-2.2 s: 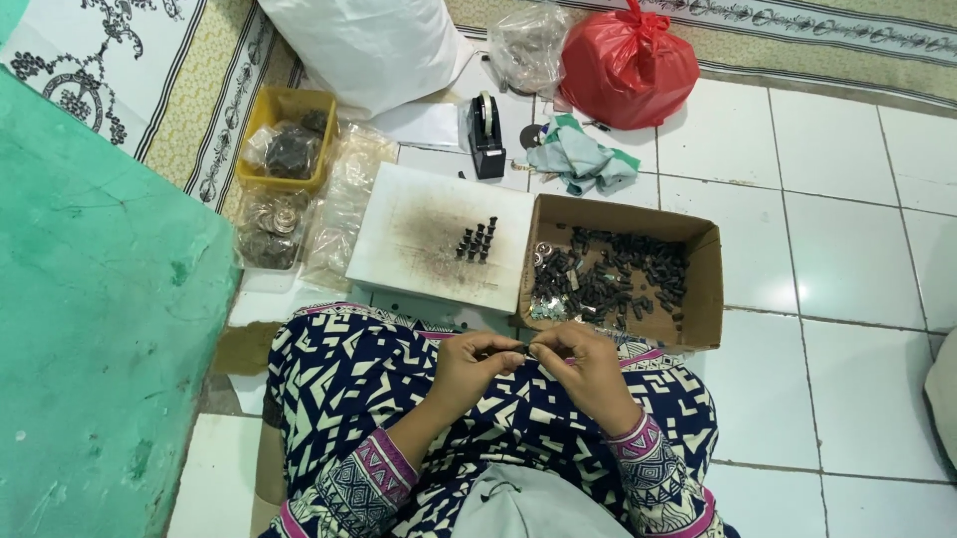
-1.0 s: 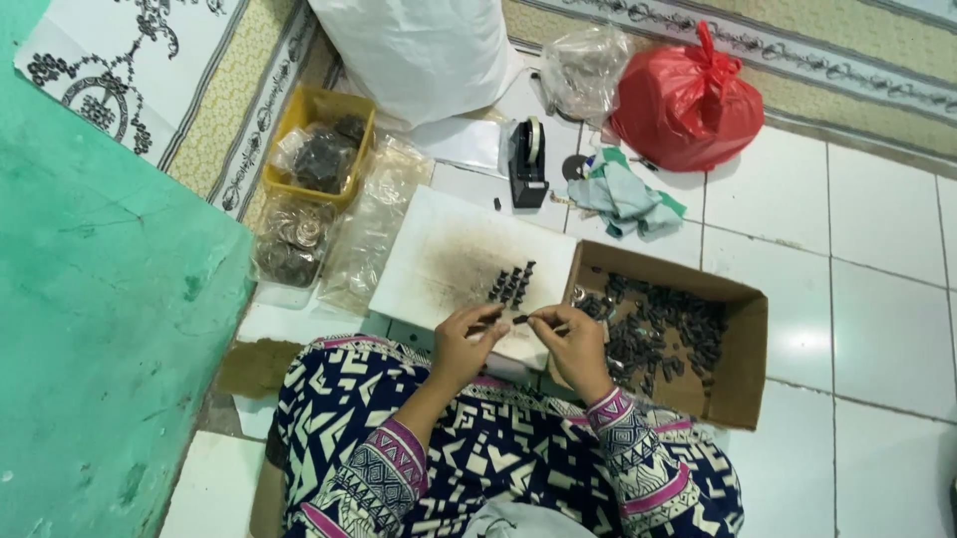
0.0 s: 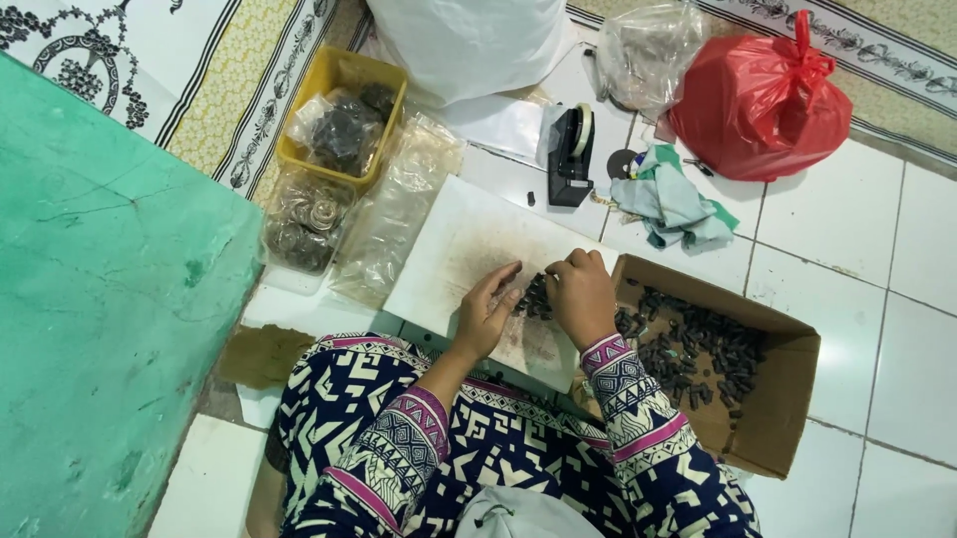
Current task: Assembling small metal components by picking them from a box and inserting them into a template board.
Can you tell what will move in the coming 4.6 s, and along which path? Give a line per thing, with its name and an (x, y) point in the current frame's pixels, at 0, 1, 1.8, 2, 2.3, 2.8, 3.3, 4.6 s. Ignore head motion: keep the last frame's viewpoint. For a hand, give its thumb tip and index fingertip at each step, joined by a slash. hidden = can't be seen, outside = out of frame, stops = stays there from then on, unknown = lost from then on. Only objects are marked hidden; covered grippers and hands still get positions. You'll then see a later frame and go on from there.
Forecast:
small black metal component: (554, 285) (573, 301) stops
small black metal component: hidden hidden hidden hidden hidden hidden (642, 442) (589, 483)
left hand: (518, 288)/(520, 261) (648, 413)/(658, 400) (625, 411)/(632, 401) (625, 411)/(631, 403) (624, 409)/(634, 395) (631, 415)/(637, 398) (628, 456)/(647, 448) (580, 488)/(578, 463)
right hand: (552, 279)/(552, 274) (670, 421)/(670, 411) (654, 421)/(647, 407) (648, 420)/(642, 408) (656, 407)/(653, 400) (657, 400)/(665, 392) (637, 457)/(644, 427) (603, 489)/(599, 481)

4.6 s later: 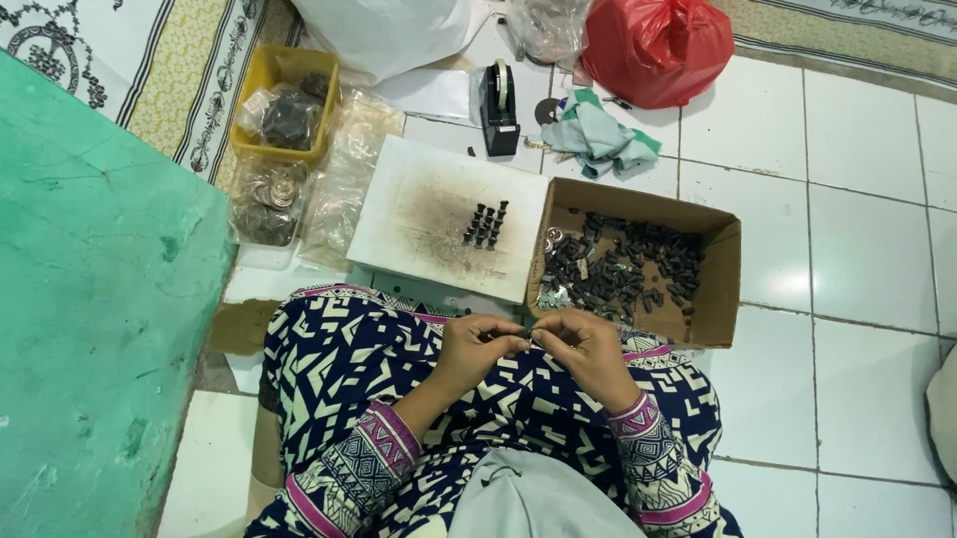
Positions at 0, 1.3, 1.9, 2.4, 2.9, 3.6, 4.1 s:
small black metal component: (528, 333) (453, 225) (451, 229) (457, 236) stops
left hand: (524, 344)/(519, 325) (446, 250)/(430, 211) (447, 253)/(434, 209) (491, 269)/(500, 244) (580, 317)/(585, 309) (575, 320)/(571, 318) (593, 323)/(587, 307)
right hand: (538, 333)/(534, 328) (465, 228)/(465, 223) (462, 225)/(463, 221) (582, 245)/(584, 240) (608, 322)/(604, 316) (586, 314)/(583, 305) (583, 316)/(589, 306)

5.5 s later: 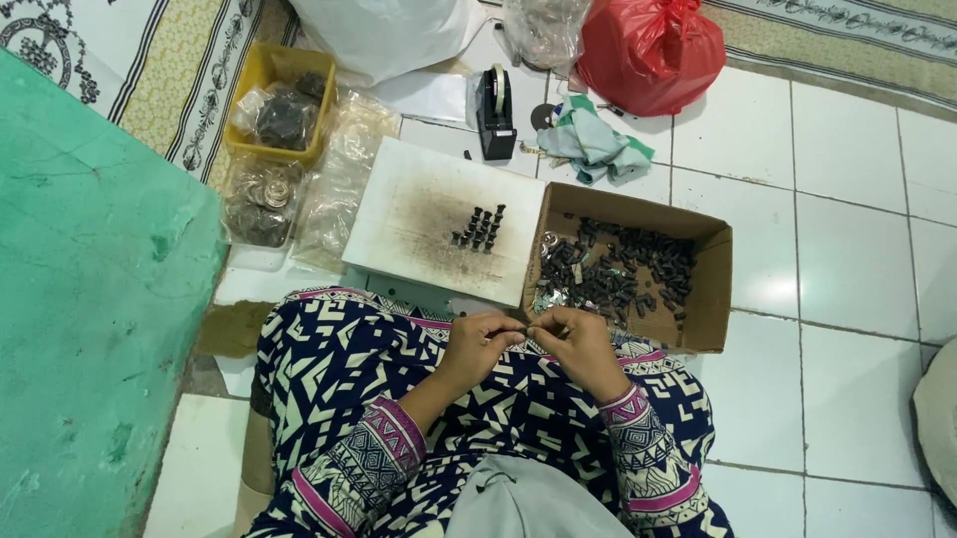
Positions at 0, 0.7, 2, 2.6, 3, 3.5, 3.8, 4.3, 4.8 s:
small black metal component: (528, 330) (486, 272) (453, 223) (463, 232) stops
left hand: (524, 337)/(524, 328) (479, 282)/(482, 270) (435, 218)/(434, 197) (525, 260)/(528, 249) (575, 327)/(578, 322) (577, 315)/(582, 297) (570, 315)/(572, 301) (585, 304)/(577, 294) (577, 306)/(572, 292)
right hand: (534, 333)/(532, 329) (495, 271)/(496, 266) (466, 216)/(465, 213) (590, 257)/(591, 253) (601, 322)/(597, 316) (595, 307)/(600, 302) (593, 306)/(596, 297) (589, 306)/(595, 289) (587, 318)/(586, 313)

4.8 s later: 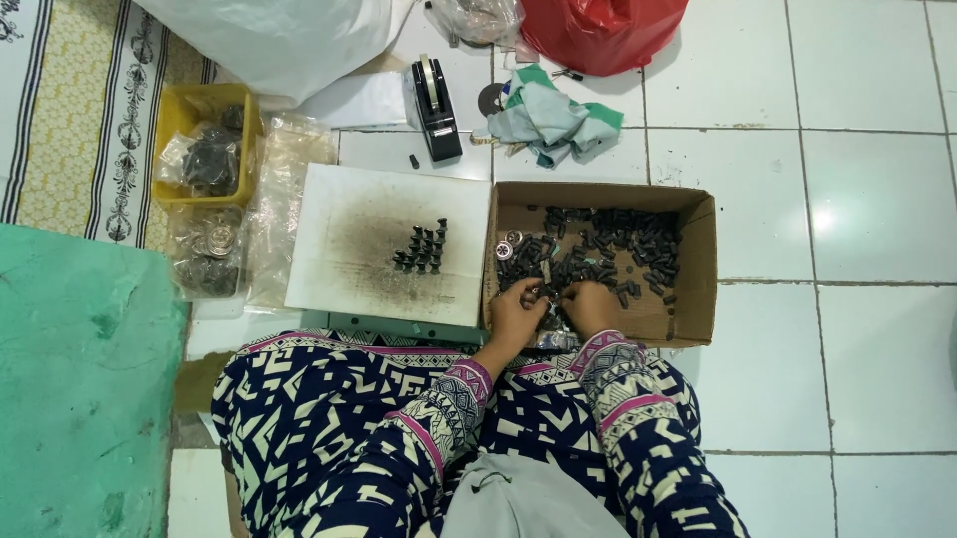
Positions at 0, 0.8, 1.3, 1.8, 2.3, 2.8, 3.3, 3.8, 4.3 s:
small black metal component: hidden (568, 290) (519, 317) (477, 330) (453, 326) (422, 281) (404, 232) (398, 231) (402, 243)
left hand: (544, 301)/(538, 285) (529, 310)/(526, 298) (498, 329)/(487, 301) (472, 347)/(453, 306) (448, 338)/(431, 300) (415, 294)/(387, 259) (360, 238)/(352, 212) (359, 230)/(357, 206) (357, 240)/(355, 220)
right hand: (565, 304)/(565, 299) (571, 293)/(570, 291) (518, 326)/(518, 316) (480, 334)/(478, 330) (456, 333)/(457, 326) (423, 282)/(427, 274) (406, 228)/(410, 223) (399, 225)/(401, 220) (437, 217)/(441, 210)

